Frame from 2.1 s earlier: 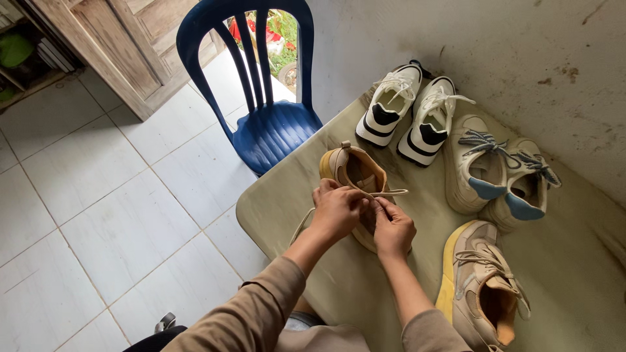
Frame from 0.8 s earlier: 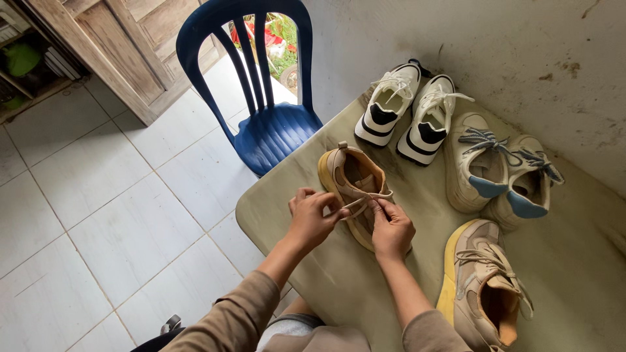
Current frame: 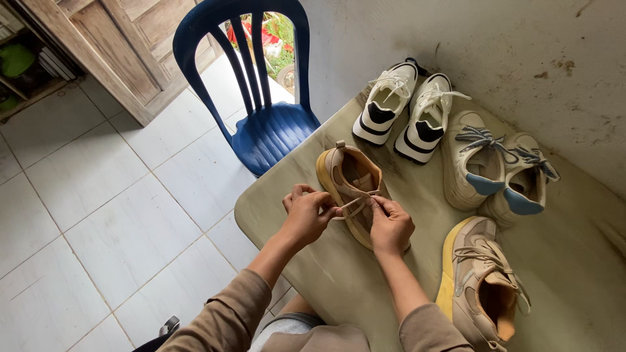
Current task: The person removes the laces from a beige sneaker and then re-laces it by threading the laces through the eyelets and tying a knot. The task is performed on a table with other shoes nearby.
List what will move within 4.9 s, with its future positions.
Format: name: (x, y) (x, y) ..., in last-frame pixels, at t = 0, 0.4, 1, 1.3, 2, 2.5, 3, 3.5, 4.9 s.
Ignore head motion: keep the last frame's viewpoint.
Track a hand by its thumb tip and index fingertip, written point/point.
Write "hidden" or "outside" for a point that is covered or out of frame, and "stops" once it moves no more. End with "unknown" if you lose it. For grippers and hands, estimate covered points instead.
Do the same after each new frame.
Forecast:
beige sneaker with yellow sole: (358, 196) (366, 201) (372, 199) (366, 190) (366, 188) (364, 187) (366, 209) (375, 215) (352, 208)
beige shoelace: (358, 203) (367, 204) (367, 204) (367, 204) (368, 196) (380, 193) (472, 191) (474, 176) (363, 197)
left hand: (343, 211)/(335, 210) (365, 176)/(356, 170) (372, 167)/(374, 172) (367, 161)/(374, 169) (375, 159)/(357, 159) (374, 189)/(364, 161) (382, 200)/(360, 175) (493, 169)/(480, 170) (353, 177)/(350, 175)
right hand: (372, 199)/(374, 196) (381, 213)/(402, 201) (373, 236)/(401, 195) (393, 223)/(397, 184) (374, 200)/(376, 202) (405, 191)/(408, 192) (608, 141)/(591, 145) (594, 156)/(607, 107) (363, 187)/(365, 189)

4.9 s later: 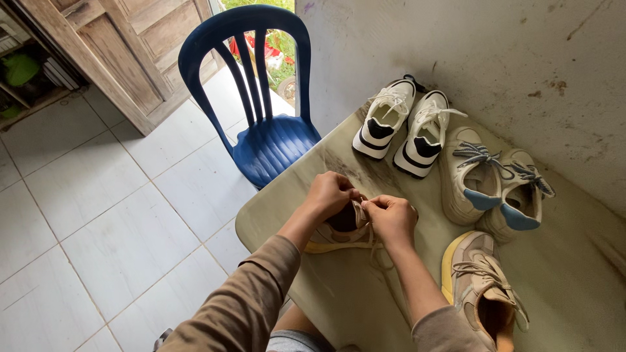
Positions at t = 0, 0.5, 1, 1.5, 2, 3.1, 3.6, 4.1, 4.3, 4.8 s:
beige sneaker with yellow sole: (354, 223) (350, 221) (351, 227) (350, 230) (359, 240) (358, 241) (363, 245) stops
left hand: (356, 191)/(352, 190) (356, 189)/(350, 191) (358, 189)/(356, 197) (356, 193)/(352, 202) (345, 202)/(350, 209) (340, 203)/(345, 210) (348, 213)/(347, 203) (340, 211)/(343, 216) (342, 215)/(345, 219) (328, 215)/(334, 221)
right hand: (366, 202)/(368, 204) (366, 199)/(368, 203) (369, 205)/(369, 202) (369, 216)/(368, 211) (379, 222)/(377, 222) (370, 215)/(370, 217) (395, 207)/(390, 210) (399, 201)/(394, 187) (374, 227)/(381, 209) (390, 229)/(396, 208)

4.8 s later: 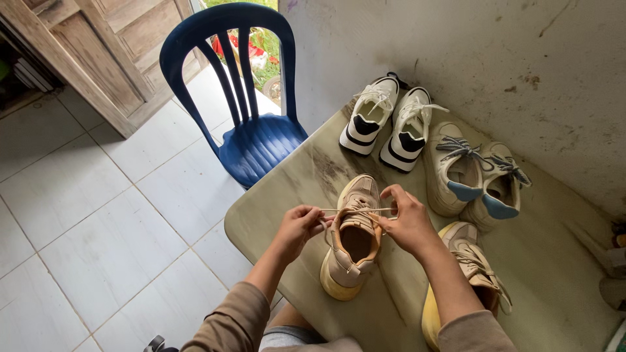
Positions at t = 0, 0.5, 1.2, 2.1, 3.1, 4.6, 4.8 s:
left hand: (317, 208)/(322, 213) (339, 207)/(334, 210) (346, 208)/(340, 209) (344, 205)/(337, 211) (333, 205)/(329, 211) (353, 222)/(352, 192) (344, 224)/(344, 194)
right hand: (377, 218)/(382, 197) (368, 201)/(371, 190) (371, 220)/(373, 195) (377, 203)/(385, 202) (379, 215)/(387, 211) (376, 236)/(373, 217) (371, 240)/(371, 224)

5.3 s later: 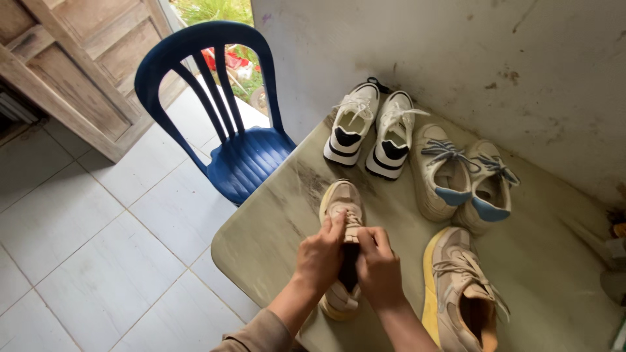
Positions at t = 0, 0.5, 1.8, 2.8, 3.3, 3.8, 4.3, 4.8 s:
beige shoelace: (349, 222) (349, 222) (352, 228) (352, 224) (352, 224) (360, 214) (357, 199) (359, 199)
left hand: (342, 239)/(341, 206) (347, 241)/(350, 208) (332, 229)/(333, 224) (297, 180)/(295, 192) (330, 218)/(331, 225) (352, 176)/(352, 177) (356, 184)/(364, 177) (354, 181)/(356, 174)
right hand: (366, 248)/(358, 227) (368, 246)/(367, 222) (377, 239)/(370, 235) (401, 232)/(413, 214) (389, 220)/(382, 222) (414, 178)/(406, 178) (371, 170)/(364, 168) (369, 171)/(365, 165)

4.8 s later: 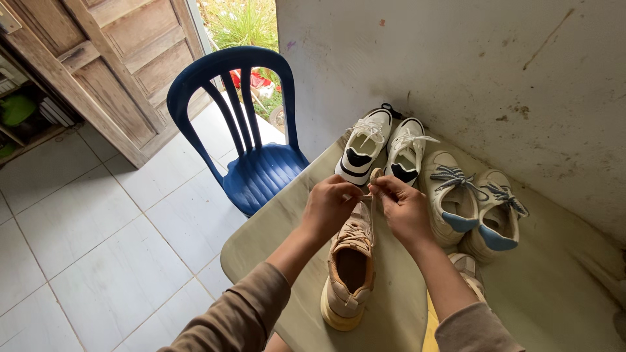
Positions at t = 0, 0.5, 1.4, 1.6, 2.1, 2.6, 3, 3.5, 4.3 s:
left hand: (360, 198)/(362, 192) (355, 202)/(362, 198) (370, 202)/(368, 192) (367, 201)/(365, 195) (354, 179)/(357, 195) (340, 191)/(336, 203) (337, 193)/(336, 195) (323, 192)/(324, 200) (329, 198)/(344, 191)
right hand: (374, 190)/(371, 184) (372, 195)/(371, 192) (377, 196)/(371, 196) (376, 196)/(370, 195) (383, 196)/(379, 193) (385, 194)/(377, 191) (384, 202)/(381, 198) (392, 201)/(394, 192) (379, 208)/(374, 208)

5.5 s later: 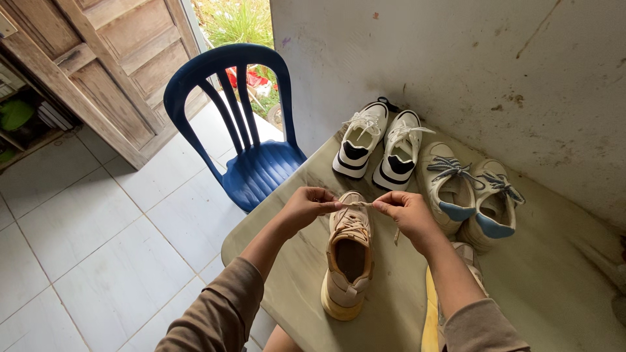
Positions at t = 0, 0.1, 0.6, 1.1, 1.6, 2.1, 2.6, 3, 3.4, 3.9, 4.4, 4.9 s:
beige shoelace: (355, 212) (355, 212) (351, 217) (353, 219) (352, 218) (352, 220) (351, 224) (354, 223) (353, 225) (352, 228) stops
left hand: (341, 205)/(337, 206) (340, 206)/(335, 208) (331, 215)/(327, 207) (337, 209)/(340, 209) (343, 214)/(336, 212) (337, 214)/(334, 216) (337, 217)/(334, 224) (345, 217)/(341, 221) (338, 220)/(335, 226) (340, 225)/(327, 235) (338, 233)/(334, 226) (329, 228)/(327, 232)
right hand: (376, 204)/(375, 205) (377, 204)/(376, 206) (377, 211)/(377, 214) (378, 217)/(369, 217) (364, 213)/(365, 218) (369, 214)/(368, 219) (371, 217)/(368, 222) (370, 217)/(371, 224) (374, 221)/(374, 228) (368, 228)/(369, 234) (359, 227)/(360, 232) (364, 230)/(367, 235)

